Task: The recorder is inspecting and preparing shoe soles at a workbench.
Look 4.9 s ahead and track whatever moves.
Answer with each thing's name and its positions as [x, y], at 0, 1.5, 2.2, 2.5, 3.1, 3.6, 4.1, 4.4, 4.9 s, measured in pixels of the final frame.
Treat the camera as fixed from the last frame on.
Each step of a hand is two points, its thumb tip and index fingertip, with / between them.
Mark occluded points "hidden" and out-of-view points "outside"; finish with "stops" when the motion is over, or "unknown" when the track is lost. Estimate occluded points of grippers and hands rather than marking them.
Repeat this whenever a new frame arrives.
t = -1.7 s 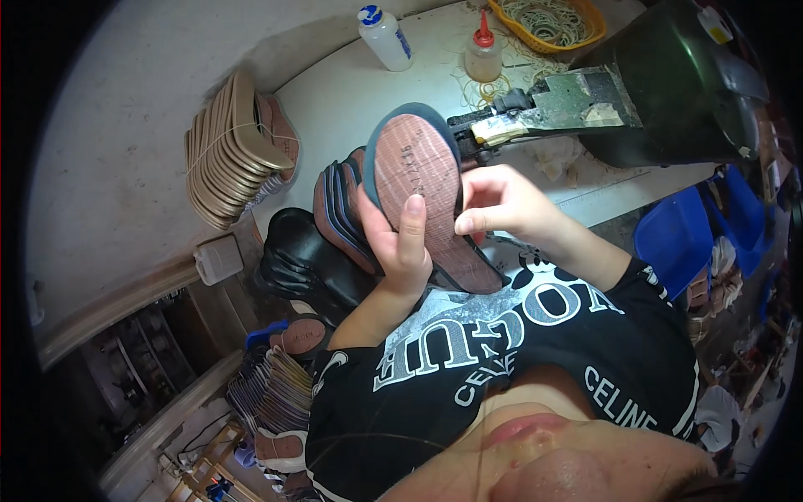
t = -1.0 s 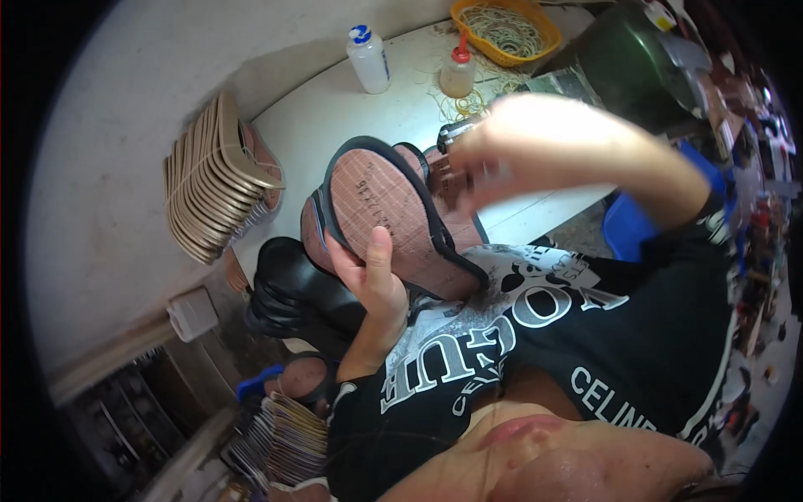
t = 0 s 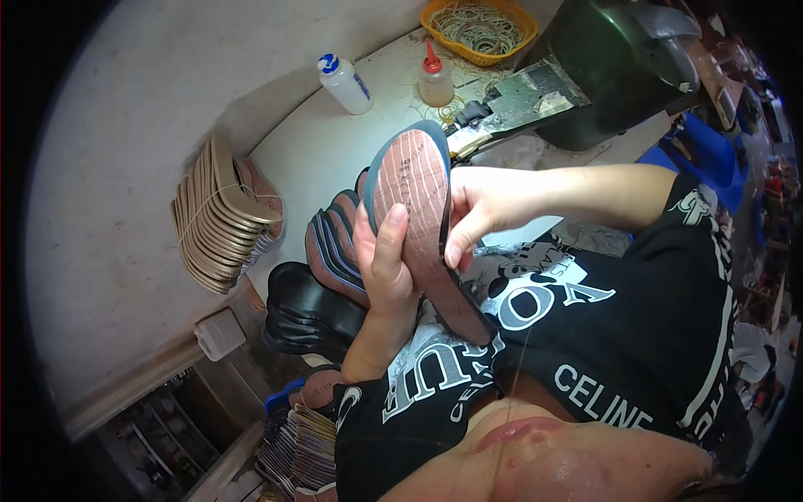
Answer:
pink insole with black leather cover: [420, 228] [407, 215] [416, 202] [404, 199] [434, 190] [434, 187] [451, 200] [438, 195] [455, 180]
left hand: [386, 207]/[402, 182] [352, 197]/[395, 171] [402, 198]/[434, 162] [383, 203]/[421, 171] [412, 182]/[465, 156] [364, 152]/[410, 136] [412, 174]/[430, 148] [425, 170]/[431, 148] [421, 152]/[403, 153]
right hand: [439, 261]/[448, 264] [455, 272]/[446, 280] [468, 287]/[481, 285] [456, 287]/[490, 271] [481, 272]/[503, 273] [506, 223]/[486, 238] [493, 212]/[486, 227] [475, 206]/[465, 222] [466, 161]/[462, 174]

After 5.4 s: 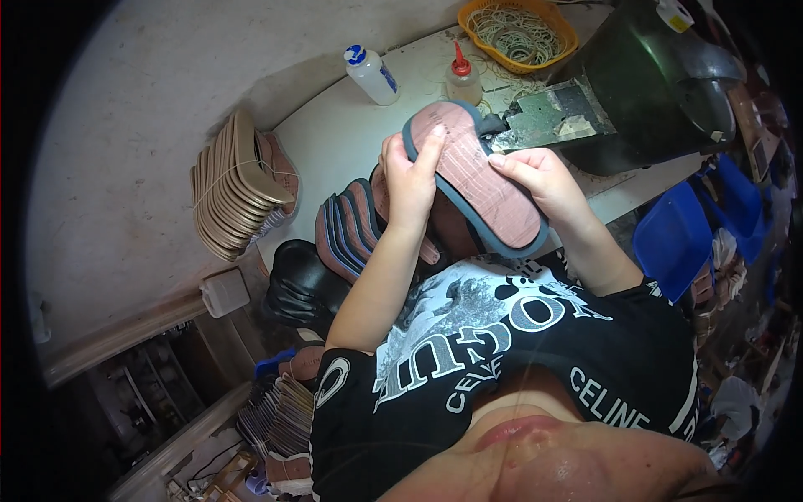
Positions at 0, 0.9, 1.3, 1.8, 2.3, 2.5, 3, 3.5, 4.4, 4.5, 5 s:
pink insole with black leather cover: [472, 178] [456, 148] [448, 144] [422, 157] [410, 186] [415, 199] [487, 214] [467, 168] [444, 154] [445, 156] [438, 161]
left hand: [434, 131]/[427, 132] [417, 100]/[422, 108] [449, 118]/[434, 75] [446, 146]/[424, 136] [446, 153]/[423, 162] [451, 154]/[434, 171] [470, 155]/[450, 194] [443, 118]/[418, 148] [424, 123]/[393, 105] [438, 130]/[427, 105] [447, 153]/[438, 139]
right hand: [496, 159]/[482, 175] [486, 190]/[471, 211] [473, 163]/[454, 184] [478, 152]/[449, 170] [476, 143]/[451, 166] [476, 144]/[454, 165] [491, 206]/[475, 211] [487, 191]/[473, 193] [466, 177]/[451, 191] [470, 173]/[454, 187] [481, 159]/[455, 169]

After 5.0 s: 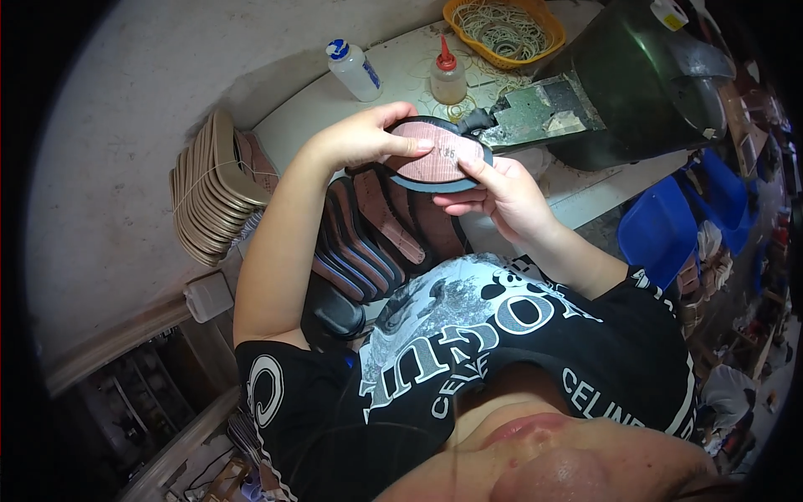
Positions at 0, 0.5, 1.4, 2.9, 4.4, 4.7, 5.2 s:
pink insole with black leather cover: [424, 158] [418, 169] [459, 193] [400, 194] [453, 201] [455, 201] [457, 169]
left hand: [434, 150]/[423, 135] [430, 152]/[416, 143] [457, 169]/[439, 204] [430, 201]/[421, 175] [430, 170]/[431, 167] [439, 172]/[429, 192] [439, 135]/[408, 175]
right hand: [468, 156]/[441, 166] [467, 148]/[440, 164] [471, 175]/[452, 181] [467, 204]/[473, 198] [482, 260]/[465, 261] [485, 256]/[467, 258] [495, 220]/[486, 240]

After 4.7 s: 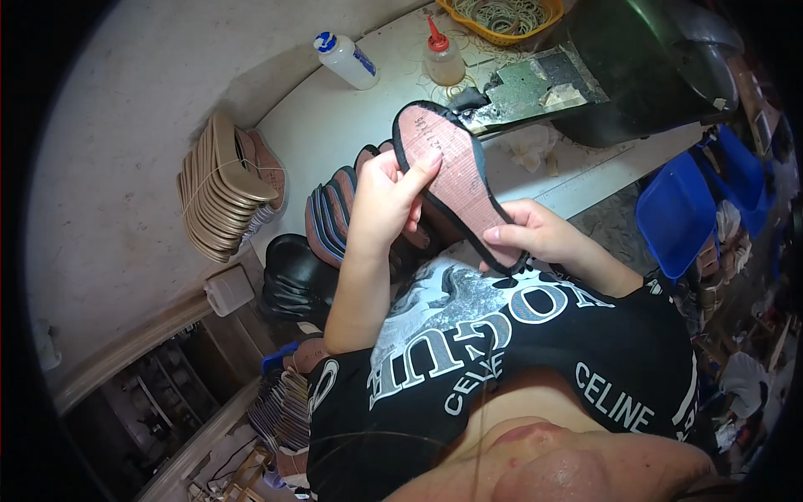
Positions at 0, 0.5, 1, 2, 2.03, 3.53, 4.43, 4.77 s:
pink insole with black leather cover: [454, 182] [456, 150] [425, 113] [435, 244] [434, 246] [405, 223] [403, 214] [389, 207]
left hand: [435, 154]/[428, 175] [435, 116]/[407, 159] [401, 67]/[388, 94] [432, 190]/[475, 187] [433, 191]/[474, 192] [458, 239]/[425, 179] [460, 250]/[457, 196] [445, 233]/[433, 178]
right hand: [487, 239]/[470, 240] [497, 201]/[490, 221] [461, 138]/[443, 165] [453, 223]/[437, 189] [454, 223]/[439, 192] [466, 245]/[447, 192] [468, 222]/[444, 185] [484, 230]/[477, 195]

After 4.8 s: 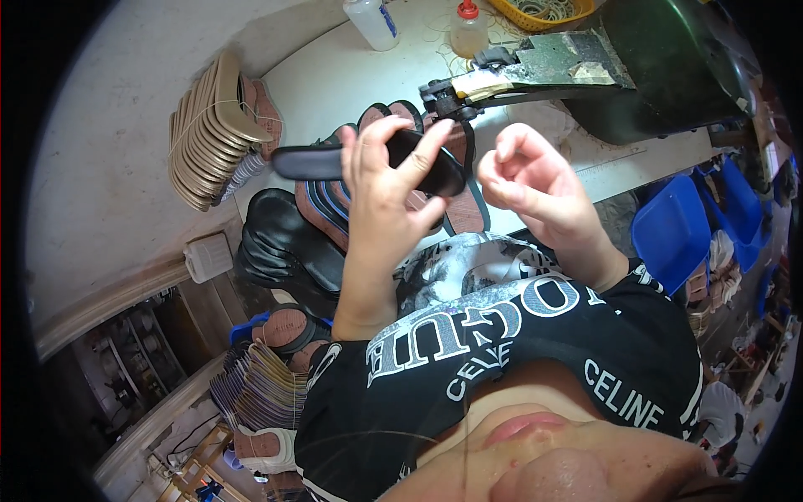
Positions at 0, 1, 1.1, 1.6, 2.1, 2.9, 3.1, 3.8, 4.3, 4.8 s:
pink insole with black leather cover: [391, 161] [381, 161] [393, 159] [406, 157] [417, 164] [443, 225] [444, 216] [416, 201] [372, 193] [409, 192]
left hand: [448, 200]/[445, 133] [442, 192]/[431, 121] [447, 196]/[444, 125] [459, 203]/[462, 130] [467, 207]/[473, 139] [419, 213]/[484, 195] [432, 206]/[485, 186] [457, 224]/[442, 131] [436, 200]/[404, 129] [461, 217]/[456, 138]
right hand: [501, 187]/[496, 151] [504, 171]/[477, 141] [486, 169]/[469, 157] [484, 182]/[480, 183] [484, 180]/[478, 180] [483, 201]/[476, 160] [475, 184]/[472, 157] [475, 165]/[468, 171] [564, 116]/[561, 145] [487, 166]/[478, 158]

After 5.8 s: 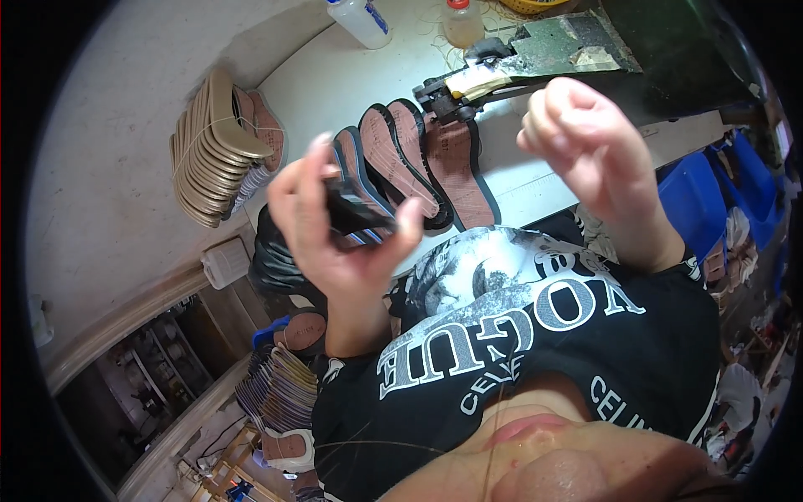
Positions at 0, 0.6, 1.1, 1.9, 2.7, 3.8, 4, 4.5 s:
pink insole with black leather cover: [351, 211] [418, 205] [417, 225] [446, 228] [456, 238] [466, 222] [467, 221] [464, 231]
left hand: [425, 210]/[343, 138] [466, 229]/[461, 148] [475, 259]/[464, 184] [490, 261]/[458, 150] [431, 234]/[506, 225] [436, 203]/[510, 210] [436, 203]/[511, 204] [436, 228]/[507, 212]
right hand: [570, 128]/[555, 138] [483, 186]/[448, 182] [490, 216]/[485, 224] [480, 192]/[467, 189] [488, 201]/[485, 198] [473, 175]/[483, 170] [474, 184]/[485, 181] [470, 217]/[501, 204]

